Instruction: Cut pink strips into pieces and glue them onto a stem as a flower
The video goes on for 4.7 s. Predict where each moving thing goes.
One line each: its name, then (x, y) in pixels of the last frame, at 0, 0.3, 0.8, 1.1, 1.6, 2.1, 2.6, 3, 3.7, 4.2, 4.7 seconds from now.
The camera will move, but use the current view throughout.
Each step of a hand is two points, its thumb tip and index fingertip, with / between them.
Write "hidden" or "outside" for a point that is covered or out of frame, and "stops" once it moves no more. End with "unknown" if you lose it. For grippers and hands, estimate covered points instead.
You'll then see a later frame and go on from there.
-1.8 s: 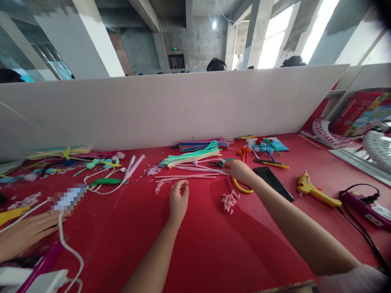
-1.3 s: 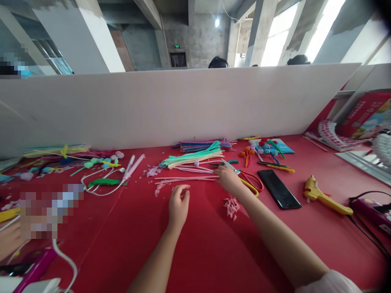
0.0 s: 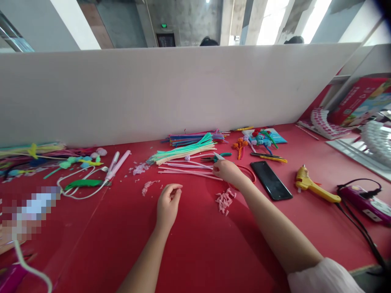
pale pink pipe cleaner: (191, 165) (190, 164) (196, 144) (183, 173) (201, 169) (200, 159) (239, 170) (259, 178) (257, 180) (257, 212) (260, 219)
left hand: (180, 190)/(182, 187) (180, 190)/(182, 188) (176, 188)/(174, 179) (167, 187)/(162, 172) (178, 189)/(180, 187) (175, 187)/(178, 188) (195, 202)/(199, 202) (209, 213)/(208, 213) (213, 217)/(211, 217) (210, 226)/(207, 221) (207, 216)/(204, 218)
right hand: (214, 171)/(214, 170) (215, 167)/(213, 168) (229, 146)/(223, 143) (229, 159)/(222, 160) (237, 150)/(232, 150) (243, 149)/(239, 146) (199, 197)/(197, 190) (212, 199)/(211, 201) (221, 200)/(213, 198) (217, 219)/(206, 215) (216, 215)/(209, 212)

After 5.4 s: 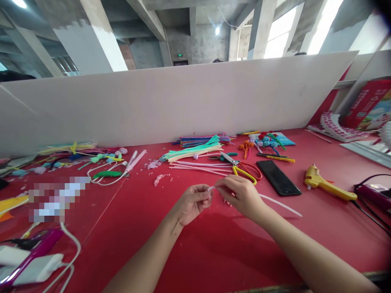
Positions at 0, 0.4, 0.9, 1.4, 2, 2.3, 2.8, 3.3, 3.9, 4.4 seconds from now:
pale pink pipe cleaner: (261, 196) (212, 188) (266, 191) (264, 194) (211, 188) (211, 189) (212, 189) (213, 191) stops
left hand: (211, 195)/(211, 194) (212, 193)/(210, 190) (210, 195)/(211, 194) (211, 197)/(212, 195) (210, 190)/(209, 188) (209, 191)/(208, 188) (212, 190)/(214, 189) (212, 197)/(219, 190) (213, 196)/(220, 195) (213, 195)/(218, 197)
right hand: (221, 189)/(216, 188) (218, 192)/(215, 192) (218, 193)/(214, 194) (217, 195)/(213, 194) (218, 192)/(210, 191) (216, 192)/(214, 193) (218, 191)/(216, 193) (220, 192)/(218, 196) stops

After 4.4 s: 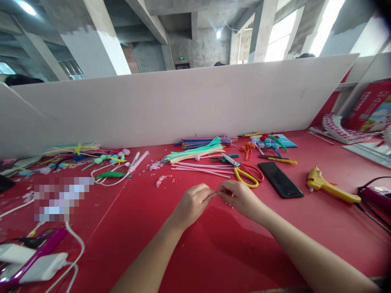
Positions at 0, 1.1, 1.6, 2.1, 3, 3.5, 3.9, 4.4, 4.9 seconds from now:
pale pink pipe cleaner: (216, 193) (213, 193) (213, 190) (212, 189) (215, 193) (212, 187) (231, 215) (213, 189) (216, 191)
left hand: (215, 196)/(220, 198) (212, 194)/(210, 199) (213, 190)/(213, 194) (211, 188)/(211, 193) (215, 195)/(214, 200) (210, 187)/(210, 189) (210, 188)/(212, 190) (213, 191)/(213, 193) (212, 192)/(211, 193)
right hand: (221, 194)/(220, 198) (221, 196)/(218, 196) (219, 192)/(220, 196) (217, 192)/(217, 196) (222, 195)/(218, 199) (217, 188)/(215, 190) (214, 191)/(216, 192) stops

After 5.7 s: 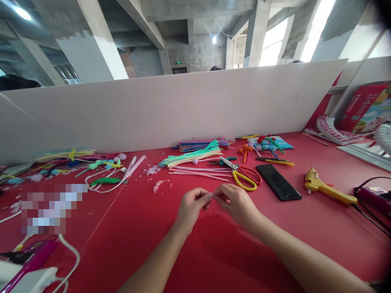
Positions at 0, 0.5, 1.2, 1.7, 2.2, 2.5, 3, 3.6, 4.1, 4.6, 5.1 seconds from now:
pale pink pipe cleaner: (212, 195) (212, 199) (211, 196) (261, 202) (213, 194) (254, 211) (216, 196) (255, 200) (213, 197) (254, 205) (216, 198)
left hand: (211, 194)/(211, 201) (211, 199)/(210, 204) (208, 196)/(206, 204) (210, 204)/(208, 209) (209, 194)/(210, 197) (209, 194)/(208, 200) (213, 198)/(216, 200) (210, 196)/(209, 203) (211, 197)/(212, 200) (209, 194)/(207, 202) (213, 198)/(212, 201)
right hand: (217, 198)/(216, 199) (216, 201)/(212, 203) (216, 202)/(213, 205) (217, 203)/(217, 208) (217, 196)/(212, 198) (214, 204)/(213, 207) (218, 195)/(217, 200) (218, 202)/(220, 208) (217, 197)/(215, 202) (217, 203)/(217, 207) (218, 195)/(216, 200)

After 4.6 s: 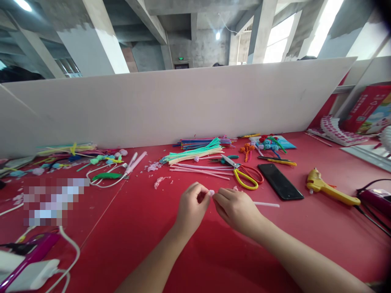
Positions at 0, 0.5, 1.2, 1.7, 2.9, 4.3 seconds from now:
pale pink pipe cleaner: (255, 203) (217, 195) (256, 198) (214, 191) (213, 191) (227, 224)
left hand: (210, 192)/(208, 200) (214, 196)/(213, 199) (211, 201)/(212, 209) (213, 191)/(211, 196) (215, 193)/(216, 193) (215, 194)/(217, 195)
right hand: (218, 200)/(218, 205) (219, 193)/(218, 198) (218, 202)/(219, 206) (216, 195)/(216, 201) (220, 193)/(219, 197) (223, 195)/(219, 195)

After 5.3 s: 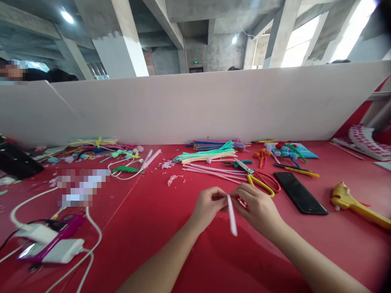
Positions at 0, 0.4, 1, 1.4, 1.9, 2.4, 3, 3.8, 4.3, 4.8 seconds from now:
pale pink pipe cleaner: (232, 213) (240, 204) (214, 186) (230, 194) (232, 189) (239, 188) (233, 200) (231, 201) stops
left hand: (232, 197)/(230, 200) (232, 197)/(230, 202) (221, 188)/(221, 189) (224, 192)/(225, 192) (221, 191)/(222, 187) (229, 197)/(230, 196) (222, 190)/(222, 187) (222, 190)/(222, 188) (223, 190)/(223, 188) (224, 191)/(226, 191)
right hand: (236, 198)/(231, 198) (233, 201)/(233, 204) (234, 198)/(225, 190) (229, 196)/(227, 204) (241, 191)/(236, 191) (242, 192)/(236, 181) (240, 193)/(230, 189) (237, 198)/(230, 195) stops

